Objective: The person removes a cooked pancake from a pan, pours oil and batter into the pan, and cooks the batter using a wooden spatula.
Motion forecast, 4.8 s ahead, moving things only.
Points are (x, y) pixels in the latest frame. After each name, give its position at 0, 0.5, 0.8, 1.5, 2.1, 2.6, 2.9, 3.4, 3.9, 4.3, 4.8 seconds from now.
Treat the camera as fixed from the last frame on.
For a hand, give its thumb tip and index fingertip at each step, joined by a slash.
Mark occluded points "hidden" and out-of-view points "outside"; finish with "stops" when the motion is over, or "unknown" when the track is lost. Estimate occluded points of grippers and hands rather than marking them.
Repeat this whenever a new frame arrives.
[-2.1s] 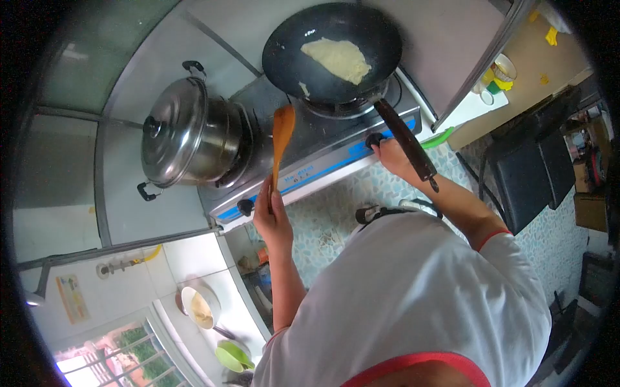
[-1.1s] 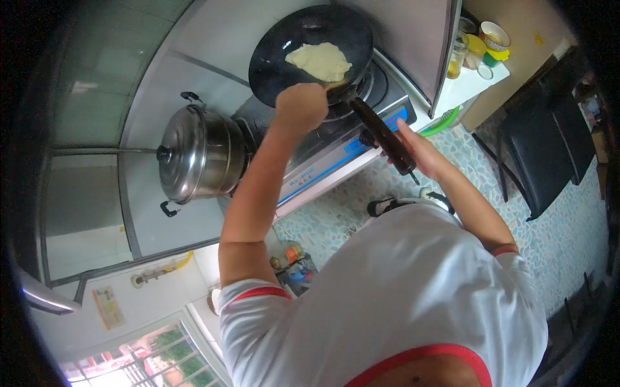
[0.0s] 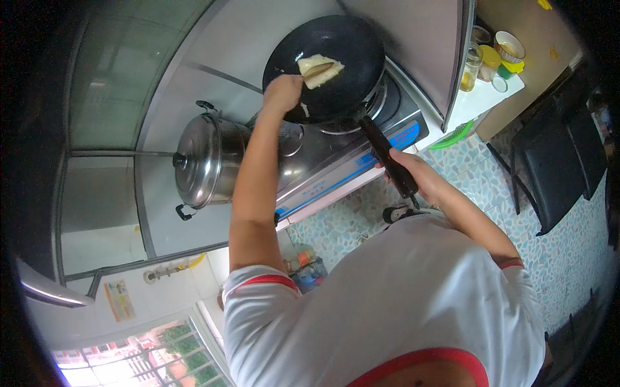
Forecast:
wooden spatula: (310, 74) (319, 84) (276, 99) (298, 101) (323, 70) (297, 56) (254, 166) (249, 329) (232, 333) (240, 309) (241, 312)
cooked pancake: (320, 71) (327, 75) (327, 79) (327, 79) (341, 46) (310, 19) (241, 112) (233, 315) (235, 309) stops
left hand: (301, 78)/(300, 79) (312, 93)/(310, 95) (261, 102)/(261, 98) (286, 107)/(283, 107) (317, 83)/(310, 83) (295, 77)/(289, 74) (263, 197)/(257, 190) (262, 335)/(264, 336) (235, 340)/(237, 339) (248, 315)/(245, 314) (268, 318)/(267, 315)
right hand: (394, 147)/(379, 165) (394, 152)/(379, 169) (393, 152)/(378, 167) (394, 153)/(380, 168) (391, 158)/(377, 164) (390, 157)/(376, 166) (398, 146)/(383, 151) (395, 185)/(390, 192) (365, 219)/(365, 216) (360, 227)/(362, 223) (389, 190)/(391, 187)

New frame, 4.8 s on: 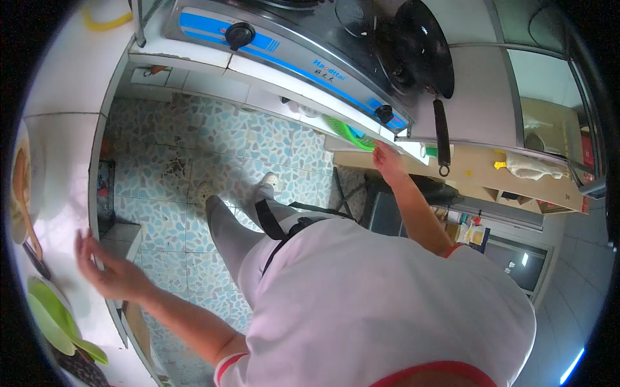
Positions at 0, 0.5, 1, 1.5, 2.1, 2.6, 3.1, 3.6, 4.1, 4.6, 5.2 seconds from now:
glass oil bottle: hidden hidden hidden hidden hidden (433, 137) (435, 142) (445, 175) (448, 135) (450, 136) (457, 136)
left hand: (89, 241)/(86, 233) (151, 195)/(166, 202) (233, 191)/(237, 200) (256, 231)/(258, 231) (251, 228)/(255, 230) (297, 188)/(295, 190) (447, 138)/(436, 143) (447, 118)/(435, 120) (441, 111)/(432, 113) stops
right hand: (380, 143)/(375, 141) (387, 159)/(383, 156) (393, 126)/(383, 126) (380, 123)/(371, 122) (374, 152)/(373, 154) (434, 137)/(436, 145) (440, 136)/(444, 144) (449, 169)/(455, 170) (448, 129)/(456, 126) (448, 126)/(456, 122) (452, 127)/(460, 122)

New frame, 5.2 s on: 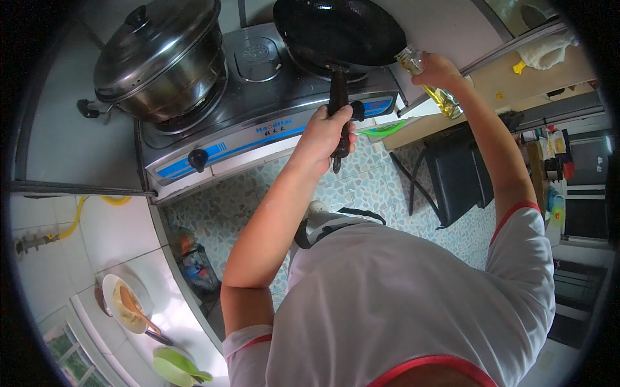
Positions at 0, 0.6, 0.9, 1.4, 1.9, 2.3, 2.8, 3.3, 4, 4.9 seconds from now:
black wok: (339, 32) (341, 31) (346, 29) (341, 30) (358, 29) (348, 27) (330, 16) (377, 42) (345, 26) (338, 29)
glass oil bottle: (431, 84) (433, 85) (426, 86) (463, 113) (445, 86) (447, 82) (443, 86) stops
left hand: (350, 107)/(347, 114) (352, 106)/(348, 112) (352, 106)/(348, 110) (351, 108)/(341, 106) (387, 97)/(374, 93) (371, 123)/(359, 117) (356, 86)/(340, 79) (411, 133)/(392, 128) (393, 116)/(384, 115) (372, 153)/(354, 142)
right hand: (415, 81)/(425, 65) (415, 81)/(424, 66) (403, 86)/(415, 77) (444, 110)/(452, 109) (429, 81)/(437, 79) (430, 80)/(442, 81) (429, 131)/(434, 131) (438, 140)/(436, 141) (421, 167)/(421, 169) (358, 170)/(348, 169)

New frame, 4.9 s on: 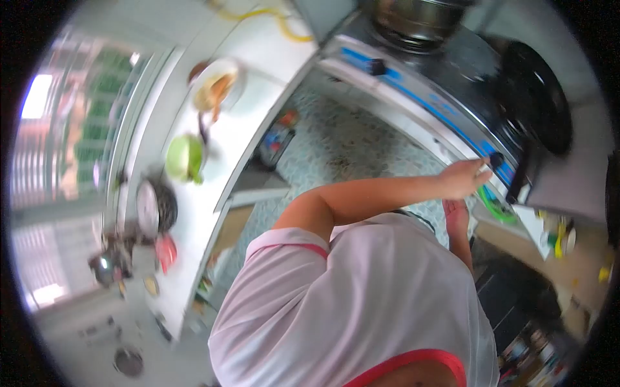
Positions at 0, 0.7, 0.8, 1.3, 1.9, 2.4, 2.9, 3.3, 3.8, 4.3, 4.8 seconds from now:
green plastic scoop: (185, 158) (185, 158) (185, 158) (184, 157) (194, 123) (402, 59) (567, 119) (577, 114) (566, 104) (570, 101) (571, 103)
dark wooden chopsticks: hidden (184, 170) (184, 170) (167, 171) (157, 164) (320, 67) (544, 84) (548, 66) (533, 58) (533, 51) (544, 58)
left hand: (488, 176)/(482, 162) (203, 203)/(198, 202) (190, 195)/(178, 191) (166, 176)/(165, 174) (138, 164)/(149, 163) (279, 39)/(301, 52) (553, 71)/(548, 81) (552, 53)/(549, 59) (533, 45)/(532, 53) (535, 37)/(533, 45) (547, 49)/(545, 55)
right hand: (460, 195)/(454, 188) (243, 138)/(244, 149) (221, 149)/(227, 159) (184, 168)/(188, 175) (197, 155)/(203, 156) (412, 152)/(403, 144) (566, 171)/(558, 165) (571, 146)/(568, 150) (558, 131)/(557, 135) (564, 129)/(563, 133) (564, 129)/(562, 133)

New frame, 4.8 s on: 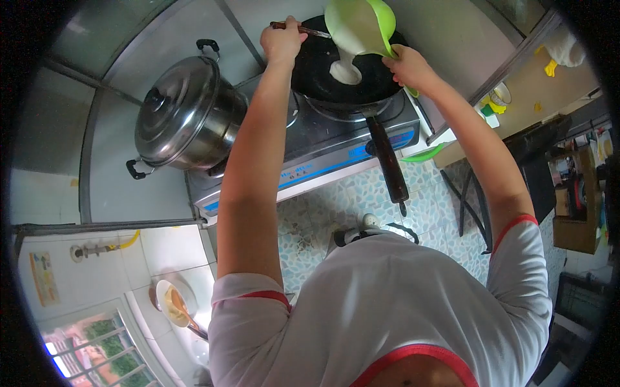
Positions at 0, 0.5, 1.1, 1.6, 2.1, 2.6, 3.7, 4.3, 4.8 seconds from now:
wooden spatula: (180, 307) (180, 307) (180, 307) (180, 307) (180, 307) hidden (175, 314) (271, 143) (332, 59)
green plastic scoop: (361, 25) (358, 20) (376, 29) (373, 41) (222, 185) (184, 368) (206, 359) (206, 359) hidden
dark wooden chopsticks: (301, 29) (343, 50) (299, 60) (348, 42) (275, 185) (195, 368) (211, 362) (211, 362) hidden
left hand: (292, 19)/(299, 25) (333, 35)/(334, 42) (278, 54)/(290, 57) (353, 33)/(350, 37) (284, 245)/(288, 239) (253, 330)/(264, 330) (192, 321)/(193, 316) (259, 198)/(242, 178) (329, 61)/(320, 54)
right hand: (382, 59)/(387, 60) (364, 44)/(366, 52) (387, 50)/(388, 52) (389, 63)/(388, 65) (300, 192)/(288, 197) (195, 366)/(203, 369) (197, 353)/(202, 351) (410, 201)/(402, 199) (447, 176)/(439, 174)

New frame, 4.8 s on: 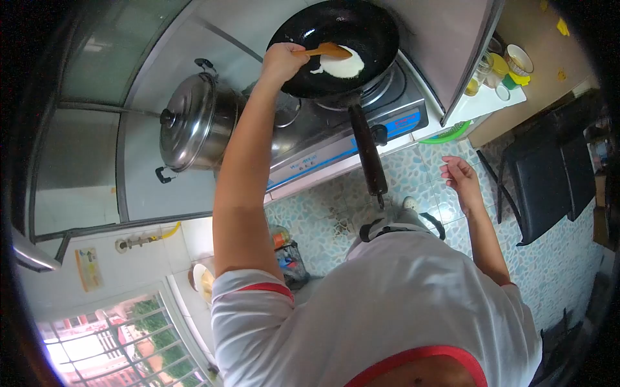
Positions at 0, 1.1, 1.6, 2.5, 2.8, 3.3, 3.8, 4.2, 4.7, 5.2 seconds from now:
wooden spatula: (318, 51) (311, 57) (314, 55) (339, 47) (347, 30) (334, 24) (316, 29) (315, 33) (307, 37) (298, 43)
left hand: (307, 57)/(300, 51) (298, 61)/(294, 57) (314, 39)/(308, 40) (342, 8)/(337, 22) outside/(343, 8) outside/(323, 2) (293, 7)/(293, 12) (289, 13)/(289, 17) (281, 22)/(283, 24) (271, 30)/(275, 30)
right hand: (451, 162)/(444, 160) (368, 152)/(359, 152) (367, 158)/(359, 156) (374, 163)/(363, 157) (378, 161)/(368, 158) (385, 163)/(375, 157) (387, 166)/(377, 159) (383, 169)/(374, 161) stops

